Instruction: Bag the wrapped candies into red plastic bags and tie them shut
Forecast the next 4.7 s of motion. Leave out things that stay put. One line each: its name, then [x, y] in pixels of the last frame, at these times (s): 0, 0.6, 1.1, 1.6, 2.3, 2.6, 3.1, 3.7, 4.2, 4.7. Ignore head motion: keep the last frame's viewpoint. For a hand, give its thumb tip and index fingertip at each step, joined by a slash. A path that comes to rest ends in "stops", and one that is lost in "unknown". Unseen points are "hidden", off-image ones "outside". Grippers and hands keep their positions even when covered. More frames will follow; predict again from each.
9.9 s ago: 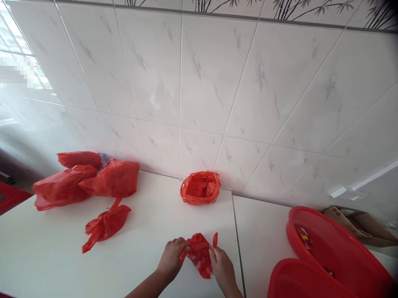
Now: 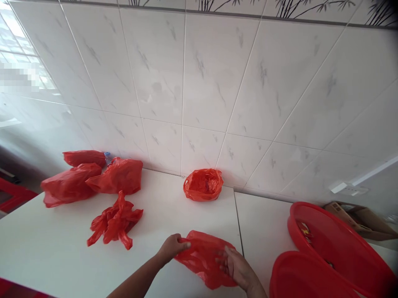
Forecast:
red plastic bag: [207, 258] [206, 257] [202, 254] [205, 250] [201, 238] [200, 231] stops
red plastic basket: [340, 245] [340, 245] [340, 245] [340, 245] [340, 245] [280, 215] [266, 221] [290, 292] [295, 297] [295, 297]
handful of wrapped candies: hidden hidden hidden hidden hidden hidden [245, 226] [245, 226] [247, 271] [258, 268]
left hand: [189, 242]/[180, 246] [188, 236]/[186, 245] [183, 227]/[185, 234] [186, 224]/[188, 232] [181, 222]/[185, 225] [181, 222]/[184, 226] [179, 225]/[181, 226] [180, 225]/[183, 226] [181, 226]/[184, 227] [179, 228]/[183, 230]
right hand: [225, 245]/[220, 249] [214, 255]/[217, 251] [220, 262]/[216, 259] [225, 248]/[225, 242] [234, 248]/[231, 238] [257, 239]/[260, 226] [252, 244]/[247, 241] [239, 286]/[240, 281] [251, 288]/[250, 253] [253, 270]/[252, 258]

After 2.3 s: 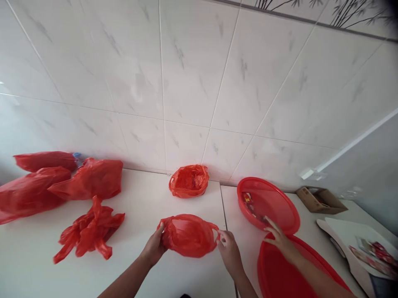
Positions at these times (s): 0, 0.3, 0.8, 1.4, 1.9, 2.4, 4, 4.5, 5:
red plastic basket: [268, 205] [261, 204] [249, 212] [269, 273] stops
handful of wrapped candies: hidden hidden [231, 218] [231, 218] [233, 259] [243, 255] [186, 234] stops
left hand: [167, 222]/[172, 225] [167, 223]/[170, 225] [164, 225]/[167, 227] [166, 225]/[170, 225] [167, 226]/[170, 227] [165, 228]/[169, 229] [170, 229]/[175, 230] stops
right hand: [221, 240]/[218, 231] [241, 228]/[244, 216] [237, 234]/[232, 231] [225, 276]/[226, 270] [236, 274]/[236, 242] [238, 258]/[237, 247] unknown

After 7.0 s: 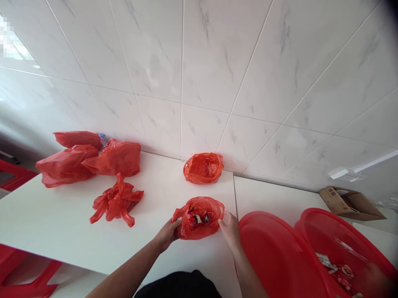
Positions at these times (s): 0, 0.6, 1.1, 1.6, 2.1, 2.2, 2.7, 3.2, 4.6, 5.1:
red plastic bag: [199, 219] [201, 215] [202, 219] [210, 224] [202, 249] [199, 247] [204, 226] [197, 227] [192, 225] [135, 192]
left hand: [183, 217]/[186, 216] [185, 210]/[188, 208] [182, 208]/[185, 203] [181, 203]/[181, 206] [203, 232]/[203, 231] [203, 229]/[207, 223] [196, 208]/[194, 214] [198, 209]/[194, 210] [176, 222]/[180, 222] [129, 196]/[127, 193]
right hand: [221, 218]/[223, 210] [225, 211]/[225, 217] [237, 226]/[237, 221] [246, 211]/[243, 213] [199, 240]/[196, 225] [196, 231]/[197, 234] [204, 205]/[195, 209] [206, 211]/[202, 204] [217, 229]/[215, 223] unknown

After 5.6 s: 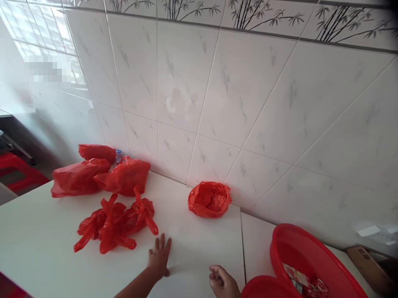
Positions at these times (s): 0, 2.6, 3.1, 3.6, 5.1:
bundle of red plastic bags: [210, 199] [207, 201] [221, 210] [223, 204] [215, 218]
right hand: [209, 275]/[207, 267] [225, 199]/[220, 199] [235, 202]/[233, 206] [239, 216]/[237, 215] [228, 280]/[231, 283]

